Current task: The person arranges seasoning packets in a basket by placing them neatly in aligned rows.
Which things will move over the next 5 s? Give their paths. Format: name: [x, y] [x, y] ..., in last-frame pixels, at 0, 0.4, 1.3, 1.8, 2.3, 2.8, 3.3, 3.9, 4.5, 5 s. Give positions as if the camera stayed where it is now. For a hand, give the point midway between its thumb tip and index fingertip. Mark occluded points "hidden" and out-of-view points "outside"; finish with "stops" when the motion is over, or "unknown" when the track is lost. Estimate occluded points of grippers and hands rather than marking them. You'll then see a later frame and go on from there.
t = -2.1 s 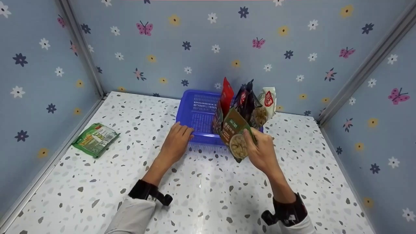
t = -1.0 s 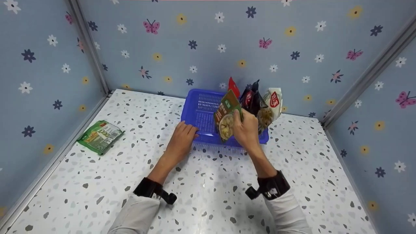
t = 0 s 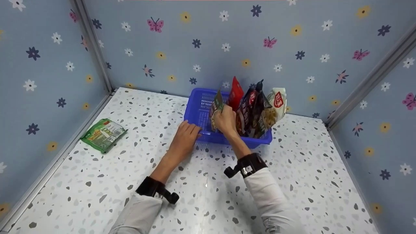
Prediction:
brown and green seasoning packet: [216, 109] [214, 110] [221, 110] [225, 110] [223, 112] [222, 115] [222, 119] stops

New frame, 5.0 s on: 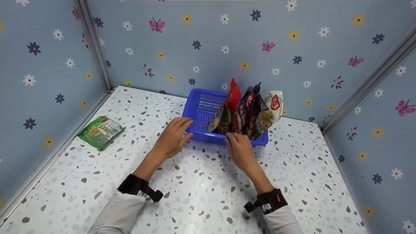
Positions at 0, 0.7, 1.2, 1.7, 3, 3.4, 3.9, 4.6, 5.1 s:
yellow and green seasoning packet: [101, 133] [101, 133] [101, 133] [107, 127] [113, 134] [115, 134] [126, 131] [162, 124] [193, 135]
left hand: [187, 124] [138, 116] [115, 117] [107, 119] [101, 123] [100, 122] [115, 115] [152, 112] [186, 126]

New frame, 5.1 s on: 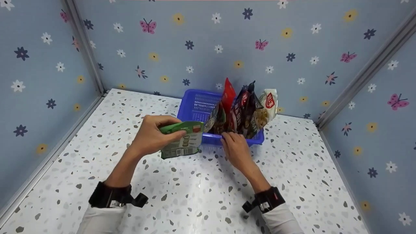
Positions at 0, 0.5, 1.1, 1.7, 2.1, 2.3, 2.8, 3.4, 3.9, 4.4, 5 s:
yellow and green seasoning packet: [182, 139] [202, 146] [207, 149] [208, 154] [208, 154] [209, 154] [217, 149] [226, 144] [226, 144] [225, 142] [222, 131]
left hand: [180, 127] [200, 135] [206, 140] [210, 144] [210, 145] [211, 144] [215, 141] [222, 148] [221, 148] [220, 147] [216, 132]
right hand: [217, 134] [217, 134] [223, 129] [217, 140] [217, 144] [217, 143] [225, 139] [237, 133] [237, 133] [238, 131] [240, 120]

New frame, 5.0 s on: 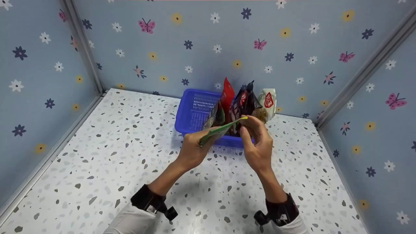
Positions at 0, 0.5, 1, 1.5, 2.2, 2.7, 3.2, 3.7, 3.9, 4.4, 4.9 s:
yellow and green seasoning packet: [221, 131] [223, 129] [225, 132] [225, 132] [230, 130] [240, 125] [240, 124] [240, 124] [239, 125] [233, 126] [228, 117]
left hand: [214, 131] [206, 126] [210, 128] [211, 129] [221, 136] [185, 109] [171, 112] [175, 118] stops
right hand: [239, 120] [233, 125] [224, 132] [225, 135] [232, 133] [241, 127] [242, 126] [241, 126] [240, 126] [234, 128] [228, 117]

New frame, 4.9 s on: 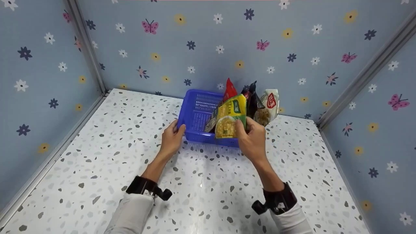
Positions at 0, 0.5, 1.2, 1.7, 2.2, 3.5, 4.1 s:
yellow and green seasoning packet: [231, 117] [222, 104] [209, 107] [200, 111] [199, 115] [204, 116] hidden
right hand: [231, 118] [223, 106] [208, 106] [197, 110] [196, 115] [204, 113] unknown

